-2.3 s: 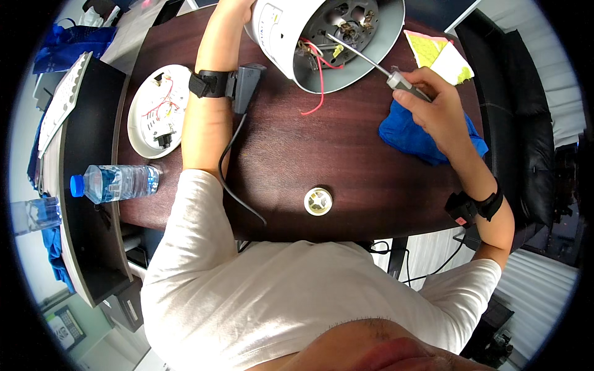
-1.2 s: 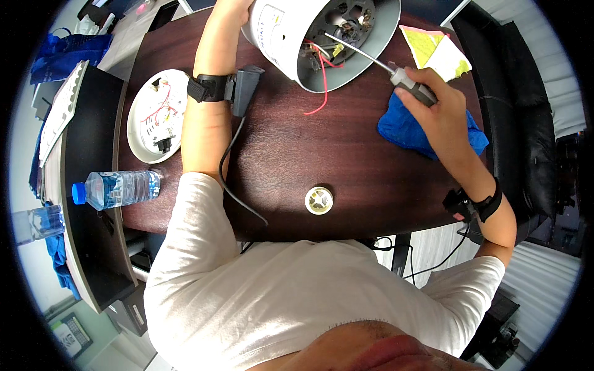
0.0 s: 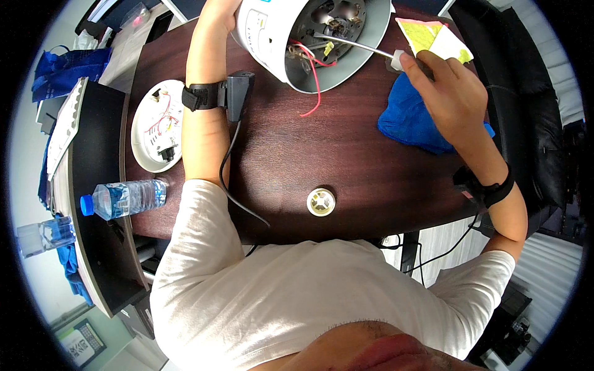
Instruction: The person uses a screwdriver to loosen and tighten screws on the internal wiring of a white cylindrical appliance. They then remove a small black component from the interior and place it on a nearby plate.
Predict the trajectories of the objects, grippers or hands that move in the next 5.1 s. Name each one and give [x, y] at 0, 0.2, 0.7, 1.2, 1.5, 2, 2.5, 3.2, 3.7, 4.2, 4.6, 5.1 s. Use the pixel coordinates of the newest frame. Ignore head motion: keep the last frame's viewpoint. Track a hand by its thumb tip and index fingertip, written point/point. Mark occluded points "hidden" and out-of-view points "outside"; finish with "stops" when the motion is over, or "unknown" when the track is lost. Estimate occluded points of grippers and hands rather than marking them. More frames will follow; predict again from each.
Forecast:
gray and white screwdriver: [392, 57] [393, 48] [390, 49] [391, 68] [384, 80] [395, 74] [401, 62] [393, 56] stops
right hand: [419, 77]/[403, 59] [424, 66]/[409, 55] [414, 64]/[409, 60] [399, 86]/[402, 66] [390, 95]/[390, 90] [404, 90]/[408, 69] [427, 83]/[409, 59] [423, 74]/[405, 54] stops

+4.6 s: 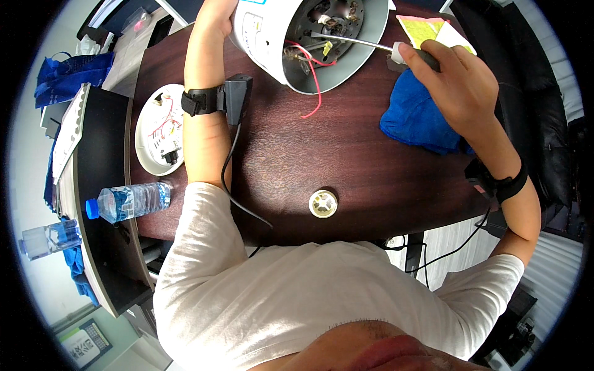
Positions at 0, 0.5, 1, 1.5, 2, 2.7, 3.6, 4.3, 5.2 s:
gray and white screwdriver: [392, 50] [392, 51] [388, 44] [389, 43] [387, 40] [391, 64] [397, 60] [392, 52] [391, 48]
right hand: [427, 68]/[403, 48] [425, 69]/[403, 49] [429, 63]/[403, 44] [429, 63]/[403, 42] [421, 58]/[402, 43] [401, 82]/[403, 60] [418, 81]/[407, 57] [424, 73]/[405, 52] [423, 66]/[408, 51]

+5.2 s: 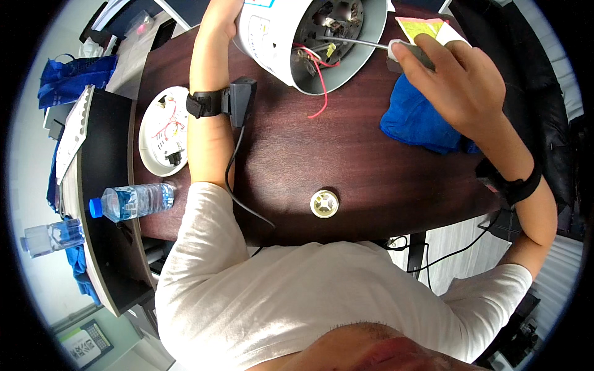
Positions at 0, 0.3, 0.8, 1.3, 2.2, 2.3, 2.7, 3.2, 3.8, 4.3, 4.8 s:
gray and white screwdriver: [388, 48] [378, 42] [386, 44] [386, 49] [384, 71] [382, 74] [385, 79] [383, 88] [391, 91] [375, 87] [378, 85]
right hand: [420, 65]/[405, 51] [407, 61]/[403, 53] [420, 60]/[403, 43] [412, 64]/[397, 44] [395, 81]/[391, 85] [394, 82]/[391, 88] [384, 92]/[398, 87] [394, 85]/[380, 110] [395, 109]/[404, 92] [378, 106]/[387, 98] [391, 98]/[384, 96]

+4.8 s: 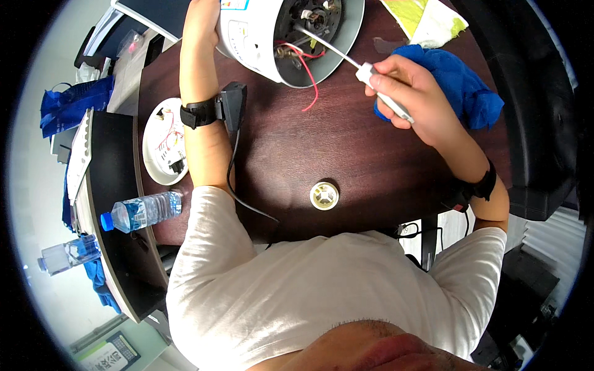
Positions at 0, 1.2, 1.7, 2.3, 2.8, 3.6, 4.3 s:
gray and white screwdriver: [360, 69] [352, 71] [352, 74] [362, 76] [366, 86] [368, 88] [366, 79]
right hand: [375, 80]/[369, 79] [356, 89]/[367, 76] [355, 93]/[367, 82] [378, 82]/[368, 90] [375, 108]/[382, 94] [386, 100]/[377, 99] [385, 106]/[383, 82]

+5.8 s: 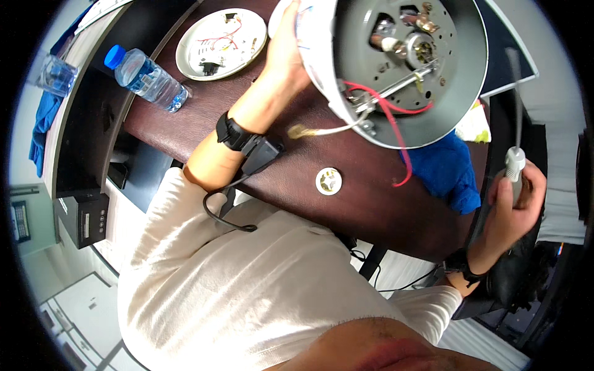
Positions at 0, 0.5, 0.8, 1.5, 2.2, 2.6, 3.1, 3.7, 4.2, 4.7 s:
white cylindrical appliance body: [388, 60] [385, 60] [377, 76] [385, 89] [404, 75] [407, 91] [407, 96] [413, 103] [401, 101] [397, 102]
gray and white screwdriver: [517, 147] hidden hidden hidden [462, 172] [436, 166] [427, 173] [432, 175] [434, 184] [430, 189]
left hand: [301, 4]/[321, 2] outside [361, 14]/[384, 16] [319, 16]/[345, 17] outside [368, 11]/[383, 14] [372, 18]/[387, 23] [396, 20]/[417, 30] [354, 25]/[384, 46] [349, 24]/[382, 42]
right hand: [502, 174]/[519, 157] [440, 68]/[431, 64] [417, 32]/[409, 29] [441, 43]/[431, 40] [455, 188]/[464, 173] [429, 184]/[444, 172] [422, 188]/[434, 178] [426, 192]/[438, 181] [426, 199]/[439, 188] [427, 205]/[422, 205]

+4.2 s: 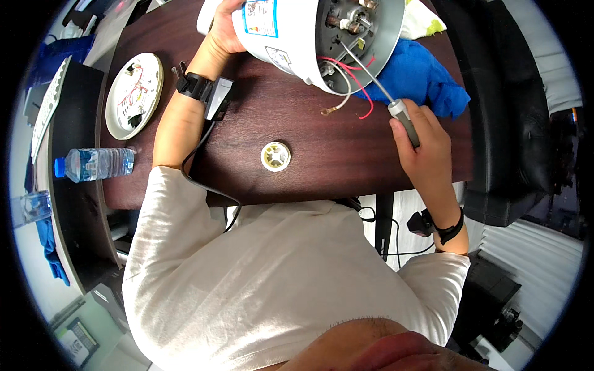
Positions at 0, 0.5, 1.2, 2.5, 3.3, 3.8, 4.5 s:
gray and white screwdriver: [392, 101] [388, 108] [392, 109] [376, 114] [383, 105] [390, 98] [389, 92]
right hand: [391, 122]/[401, 102] [393, 128]/[390, 131] [400, 123]/[389, 128] [379, 152]/[391, 119] [388, 140]/[397, 114] [397, 131]/[406, 107] [396, 126]/[398, 94]

